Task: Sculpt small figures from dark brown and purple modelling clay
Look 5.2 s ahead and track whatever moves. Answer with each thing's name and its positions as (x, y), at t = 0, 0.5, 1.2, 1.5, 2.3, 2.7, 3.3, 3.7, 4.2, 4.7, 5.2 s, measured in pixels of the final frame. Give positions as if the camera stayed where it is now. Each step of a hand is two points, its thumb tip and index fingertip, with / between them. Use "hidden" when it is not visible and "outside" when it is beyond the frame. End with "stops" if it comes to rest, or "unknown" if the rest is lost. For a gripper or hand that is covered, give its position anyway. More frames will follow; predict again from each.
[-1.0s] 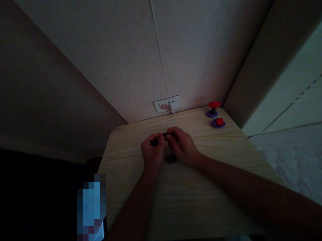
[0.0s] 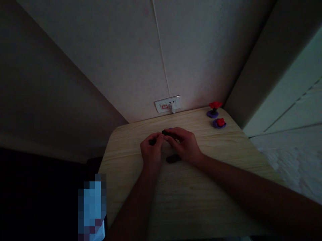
dark clay lump: (153, 141) (154, 142) (157, 142) (152, 141) (157, 143) (157, 143) (155, 142) (156, 145) (159, 143) (162, 144) (164, 143)
left hand: (163, 134)/(163, 135) (166, 134)/(166, 137) (169, 134)/(167, 131) (162, 132)/(164, 133) (166, 134)/(169, 133) (170, 135)/(169, 131) (165, 137)/(165, 134) (159, 136)/(162, 133) (161, 133)/(163, 131) (165, 132)/(166, 134) (166, 131)/(167, 138)
right hand: (165, 138)/(163, 133) (168, 135)/(166, 134) (170, 132)/(168, 139) (169, 137)/(164, 132) (169, 135)/(168, 131) (172, 131)/(170, 134) (167, 139)/(166, 135) (175, 132)/(170, 130) (174, 132)/(173, 135) (166, 137)/(162, 134) (168, 136)/(165, 136)

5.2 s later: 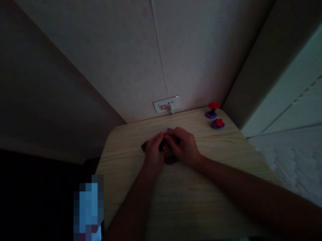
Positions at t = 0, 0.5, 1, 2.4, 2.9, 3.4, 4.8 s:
dark clay lump: (162, 144) (162, 142) (155, 141) stops
right hand: (166, 137)/(163, 136) (167, 139)/(164, 139) (165, 139)/(166, 141) (166, 139)/(164, 136) (168, 138)/(165, 138) (166, 139)/(164, 137) (175, 136)/(174, 142)

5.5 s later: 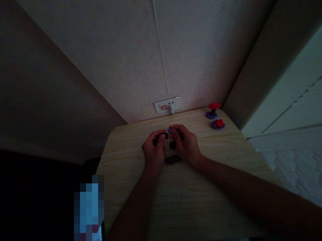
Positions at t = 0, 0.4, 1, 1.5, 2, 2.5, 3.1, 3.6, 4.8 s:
dark clay lump: (157, 140) (157, 141) (156, 141) (157, 142) (157, 143) (157, 143) (157, 143) (162, 144) (150, 145)
left hand: (165, 134)/(165, 132) (165, 134)/(165, 137) (164, 132)/(166, 137) (165, 134)/(167, 141) (162, 132)/(166, 143) (164, 134)/(165, 146) (164, 134)/(164, 145) (163, 136)/(163, 145) (150, 132)/(153, 136)
right hand: (173, 130)/(169, 129) (165, 137)/(165, 133) (165, 138)/(165, 138) (167, 136)/(170, 142) (166, 139)/(164, 137) (168, 137)/(167, 134) (166, 139)/(164, 137) (164, 141)/(162, 137) (174, 131)/(173, 140)

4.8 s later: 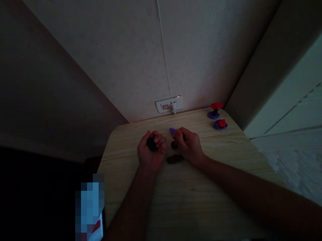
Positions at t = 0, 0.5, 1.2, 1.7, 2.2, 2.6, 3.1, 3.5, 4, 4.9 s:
dark clay lump: (152, 144) (154, 142) (159, 143) (154, 140) (155, 140) (155, 141) (155, 141) (156, 141) (155, 142) (159, 137)
left hand: (151, 132)/(155, 136) (153, 134)/(159, 132) (158, 135)/(164, 133) (155, 136)/(163, 127) (155, 135)/(166, 126) (156, 134)/(168, 127) (157, 134)/(168, 128) (156, 134)/(164, 130) (153, 131)/(162, 134) (168, 133)/(164, 132)
right hand: (176, 130)/(175, 139) (181, 130)/(176, 132) (167, 142)/(164, 141) (175, 134)/(175, 137) (166, 147)/(160, 141) (165, 145)/(163, 142) (166, 145)/(164, 143) (165, 143)/(164, 142) (173, 141)/(167, 149) (180, 137)/(173, 138)

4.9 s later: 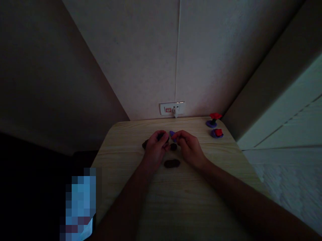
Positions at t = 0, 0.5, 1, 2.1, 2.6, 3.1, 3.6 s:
dark clay lump: (161, 137) (169, 136) (170, 135) (175, 140) hidden hidden hidden
left hand: (170, 134)/(165, 133) (173, 137)/(170, 134) (172, 137)/(170, 135) (175, 141)/(173, 136) (175, 146)/(175, 144) (159, 134)/(158, 135) (164, 138)/(164, 141)
right hand: (180, 140)/(173, 140) (173, 136)/(172, 138) (172, 140)/(170, 132) (179, 133)/(176, 129) (175, 133)/(171, 139) unknown

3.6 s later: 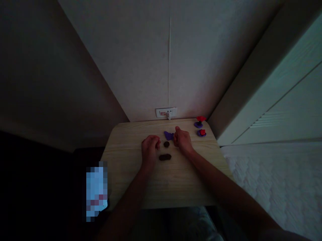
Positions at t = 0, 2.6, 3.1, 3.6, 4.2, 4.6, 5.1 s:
left hand: (158, 138)/(158, 140) (146, 152)/(147, 129) (156, 131)/(157, 134) (162, 130)/(162, 132) (144, 134)/(143, 147) (145, 135)/(144, 145) (151, 139)/(150, 141)
right hand: (177, 125)/(177, 139) (140, 160)/(144, 136) (152, 144)/(152, 130) (157, 139)/(156, 127) (180, 127)/(178, 128) (165, 129)/(165, 130) (156, 137)/(156, 139)

